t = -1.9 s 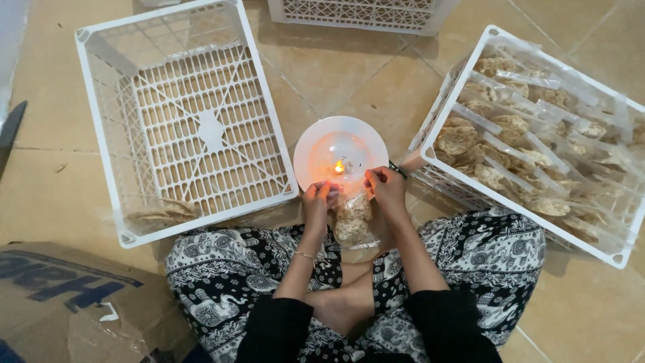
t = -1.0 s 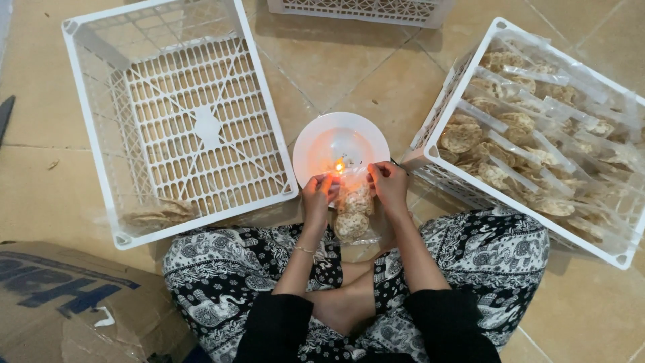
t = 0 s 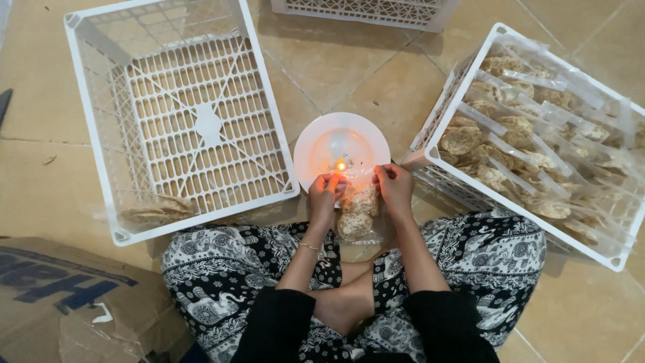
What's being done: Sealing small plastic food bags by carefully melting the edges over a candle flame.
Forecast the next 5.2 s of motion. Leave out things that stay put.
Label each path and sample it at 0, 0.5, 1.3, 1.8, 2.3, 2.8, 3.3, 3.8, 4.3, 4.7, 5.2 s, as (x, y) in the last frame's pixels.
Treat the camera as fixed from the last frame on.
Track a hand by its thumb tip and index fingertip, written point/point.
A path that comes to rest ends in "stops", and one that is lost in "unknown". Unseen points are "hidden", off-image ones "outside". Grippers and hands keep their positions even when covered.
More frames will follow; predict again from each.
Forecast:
small clear plastic bag of crackers: (358, 211) (359, 213) (357, 223) (358, 226) (358, 227) (358, 227) (358, 220) (355, 210) stops
left hand: (337, 174)/(340, 177) (338, 177)/(341, 179) (350, 187)/(353, 190) (353, 189)/(355, 191) (352, 188)/(352, 192) (351, 190)/(351, 191) (344, 186)/(345, 189) (336, 180)/(338, 183) (338, 179)/(340, 182) stops
right hand: (376, 168)/(374, 173) (377, 172)/(376, 173) (355, 186)/(353, 179) (354, 188)/(350, 176) (354, 187)/(348, 181) (353, 186)/(346, 180) (366, 174)/(361, 168) (370, 171)/(367, 173) stops

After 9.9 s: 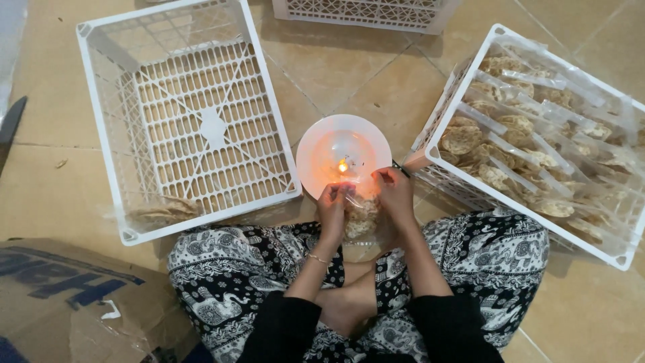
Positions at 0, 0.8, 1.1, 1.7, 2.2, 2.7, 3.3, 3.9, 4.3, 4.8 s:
right hand: (375, 175)/(372, 176) (358, 184)/(358, 182) (358, 186)/(356, 171) (378, 169)/(378, 172) (378, 178)/(376, 175) (377, 174)/(375, 171) (381, 175)/(378, 173) (378, 172)/(377, 174) (363, 182)/(354, 168) (367, 184)/(355, 166)

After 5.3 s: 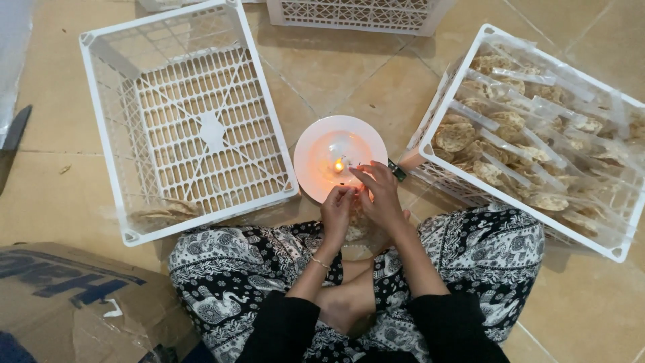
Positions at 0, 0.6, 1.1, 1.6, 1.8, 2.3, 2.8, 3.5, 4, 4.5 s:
small clear plastic bag of crackers: (358, 221) (356, 213) (357, 209) (355, 209) (355, 209) (351, 211) stops
left hand: (353, 190)/(356, 189) (334, 180)/(337, 182) (334, 180)/(338, 181) (332, 179)/(334, 180) (331, 178)/(334, 179) (325, 180)/(328, 183) (323, 176)/(327, 180) (322, 176)/(326, 180) (322, 180)/(326, 185) (315, 185)/(319, 188)
right hand: (363, 188)/(349, 171) (374, 175)/(374, 176) (372, 171)/(373, 175) (370, 170)/(370, 174) (370, 168)/(370, 173) (363, 170)/(362, 174) (362, 167)/(361, 170) (362, 167)/(361, 170) (360, 170)/(360, 173) (358, 170)/(356, 176)

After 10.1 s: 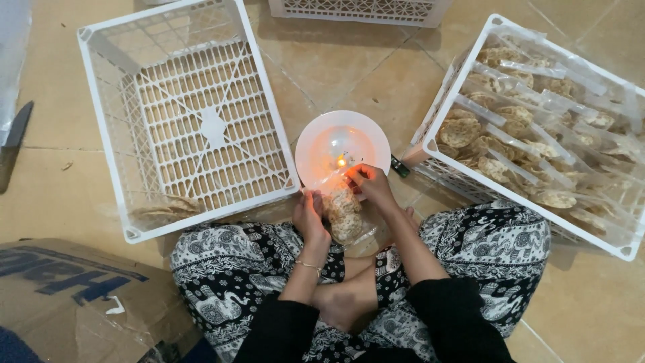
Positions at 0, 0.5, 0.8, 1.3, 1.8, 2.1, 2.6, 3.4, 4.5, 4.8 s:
small clear plastic bag of crackers: (344, 213) (344, 211) (351, 215) (355, 215) (353, 218) (353, 220) (353, 219) (353, 212) (482, 124) (462, 128)
left hand: (306, 192)/(311, 192) (306, 190)/(313, 190) (323, 188)/(327, 191) (333, 187)/(337, 190) (342, 188)/(346, 193) (344, 188)/(347, 192) (343, 183)/(346, 187) (325, 178)/(330, 183) (342, 189)/(345, 183) (343, 189)/(347, 185)
right hand: (348, 169)/(348, 176) (348, 167)/(348, 174) (361, 169)/(359, 170) (358, 182)/(361, 170) (356, 190)/(353, 180) (355, 191)/(348, 178) (356, 188)/(347, 179) (352, 202)/(362, 161) (472, 131)/(490, 107) (459, 136)/(468, 123)

